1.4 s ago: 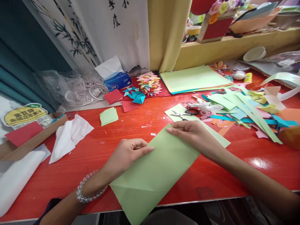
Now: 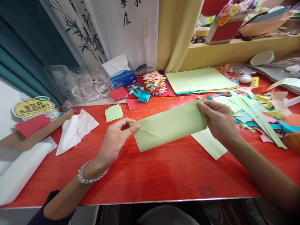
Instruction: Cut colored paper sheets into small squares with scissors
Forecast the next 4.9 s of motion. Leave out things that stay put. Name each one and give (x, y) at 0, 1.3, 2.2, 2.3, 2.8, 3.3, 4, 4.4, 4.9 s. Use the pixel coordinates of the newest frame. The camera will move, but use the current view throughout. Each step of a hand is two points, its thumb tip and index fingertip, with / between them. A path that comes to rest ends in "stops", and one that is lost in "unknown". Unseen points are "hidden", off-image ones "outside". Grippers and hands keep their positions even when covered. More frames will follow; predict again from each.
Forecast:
creased light green paper sheet: (169, 126) (155, 139) (155, 137) (154, 136) (155, 137) (155, 136) (156, 138) (156, 139) (149, 147)
left hand: (141, 125)/(138, 125) (130, 131)/(129, 135) (158, 143)/(169, 144) (162, 146)/(171, 145) (166, 149)/(180, 149) (169, 151)/(179, 149) (144, 161)/(158, 156) (113, 170)/(135, 162) (105, 175)/(117, 167)
right hand: (198, 103)/(195, 106) (175, 123)/(174, 126) (175, 122)/(177, 127) (175, 122)/(177, 126) (175, 121)/(176, 126) (183, 162)/(178, 141) (188, 153)/(179, 144) (192, 153)/(183, 144) (208, 149)/(201, 140)

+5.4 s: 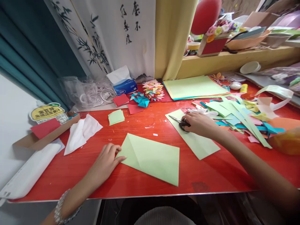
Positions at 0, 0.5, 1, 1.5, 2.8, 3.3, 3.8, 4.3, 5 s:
creased light green paper sheet: (150, 158) (152, 158) (152, 158) (152, 158) (159, 137) (157, 141) (157, 149) (159, 150) (160, 152)
narrow light green paper sheet: (193, 136) (190, 137) (177, 122) (150, 161) (162, 137) (163, 140) (158, 146) (158, 148) (158, 150)
black-handled scissors: (181, 123) (199, 101) (196, 103) (177, 121) (181, 119) stops
left hand: (125, 156)/(121, 154) (178, 118)/(170, 114) (156, 108)/(152, 108) (130, 147)/(129, 141) (149, 128)/(151, 129) (148, 123)/(149, 120) (143, 125)/(138, 136) (141, 125)/(139, 133) (140, 125)/(139, 125)
right hand: (186, 125)/(184, 122) (201, 104)/(201, 99) (198, 108)/(196, 102) (176, 122)/(174, 120) (168, 122)/(165, 119) (170, 124)/(167, 120) (169, 127)/(164, 124) (169, 129)/(164, 128) (169, 130)/(166, 131)

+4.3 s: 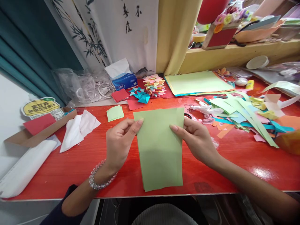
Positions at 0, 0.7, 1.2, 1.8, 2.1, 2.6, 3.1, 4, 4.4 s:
creased light green paper sheet: (160, 149) (162, 151) (162, 151) (158, 146) (162, 132) (156, 115) (158, 110) stops
narrow light green paper sheet: (161, 149) (162, 151) (162, 151) (157, 146) (162, 132) (156, 115) (157, 111) stops
left hand: (142, 122)/(139, 130) (140, 122)/(139, 121) (140, 122)/(139, 123) (134, 118)/(135, 121) (154, 130)/(155, 126) (150, 124)/(152, 120) (154, 129)/(155, 126) stops
right hand: (172, 127)/(167, 125) (172, 128)/(168, 129) (172, 128)/(169, 128) (168, 131)/(163, 128) (173, 119)/(167, 117) (168, 124)/(162, 121) (171, 121)/(165, 117) stops

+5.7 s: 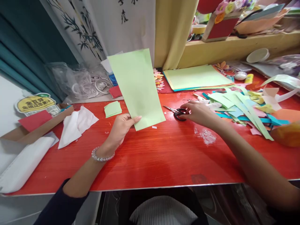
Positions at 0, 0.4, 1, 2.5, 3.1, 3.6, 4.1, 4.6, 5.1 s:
creased light green paper sheet: (138, 90) (115, 72) (103, 61) (107, 65) (106, 65) (113, 68) (118, 72) (130, 81) (132, 87)
narrow light green paper sheet: (137, 90) (114, 72) (101, 61) (106, 65) (104, 65) (112, 68) (117, 72) (128, 82) (131, 87)
black-handled scissors: (177, 113) (175, 112) (170, 123) stops
left hand: (142, 116)/(143, 117) (132, 108)/(132, 106) (130, 109)/(129, 107) (133, 111)/(132, 112) (132, 110)/(131, 109) (135, 112)/(134, 110) (137, 113)/(137, 113) (142, 117)/(142, 115) (143, 117)/(143, 114)
right hand: (180, 114)/(181, 110) (176, 116)/(170, 109) (170, 131)/(158, 124) (167, 131)/(161, 127) (164, 131)/(164, 130) (163, 129)/(163, 131) (162, 130)/(165, 133) (163, 126)/(164, 131) (164, 126)/(168, 132)

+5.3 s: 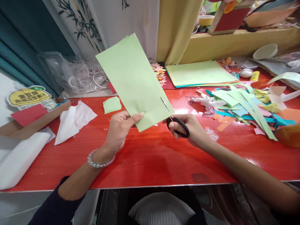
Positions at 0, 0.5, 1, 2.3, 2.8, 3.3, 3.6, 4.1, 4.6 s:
creased light green paper sheet: (136, 83) (140, 86) (141, 88) (147, 95) (149, 94) (153, 99) (152, 99) (155, 100) (157, 102)
narrow light green paper sheet: (135, 84) (139, 87) (140, 88) (145, 95) (147, 95) (152, 99) (152, 100) (154, 101) (156, 103)
black-handled scissors: (173, 119) (176, 117) (175, 117) (176, 116) (176, 115) (177, 114) (176, 114) (177, 112) (178, 112)
left hand: (143, 113)/(145, 111) (147, 117)/(148, 117) (148, 118)/(148, 118) (151, 124)/(151, 123) (152, 124)/(152, 126) (156, 127)/(156, 129) (156, 127)/(155, 131) (157, 129)/(157, 130) (159, 130)/(159, 131)
right hand: (167, 123)/(170, 130) (171, 120)/(175, 132) (169, 120)/(176, 131) (169, 118)/(177, 129) (169, 118)/(179, 127) (171, 115)/(184, 126) (169, 116)/(184, 125) (172, 114)/(183, 125) (173, 114)/(181, 124)

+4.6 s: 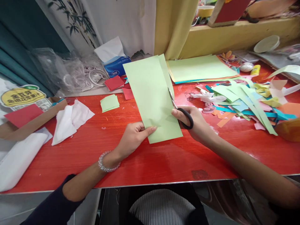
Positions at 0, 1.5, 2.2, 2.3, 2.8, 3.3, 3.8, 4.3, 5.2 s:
creased light green paper sheet: (155, 99) (159, 104) (162, 107) (162, 107) (164, 111) (166, 112) (168, 114) (171, 116) (172, 119)
narrow light green paper sheet: (154, 100) (158, 105) (161, 107) (161, 107) (164, 111) (166, 112) (168, 114) (170, 116) (172, 119)
black-handled scissors: (177, 109) (178, 107) (181, 106) (181, 106) (183, 103) (184, 103) (186, 101) (189, 99) (190, 99)
left hand: (157, 128)/(158, 129) (161, 133)/(162, 134) (163, 135)/(162, 138) (163, 135)/(162, 137) (164, 138)/(165, 140) (165, 140)/(164, 143) (166, 141)/(164, 146) (168, 145)/(164, 151) (168, 146)/(164, 154)
right hand: (172, 111)/(181, 121) (171, 110)/(178, 120) (174, 108)/(179, 118) (173, 109)/(179, 118) (179, 102)/(185, 117) (177, 103)/(182, 116) (180, 101)/(187, 115) (181, 99)/(189, 115) (182, 97)/(190, 113)

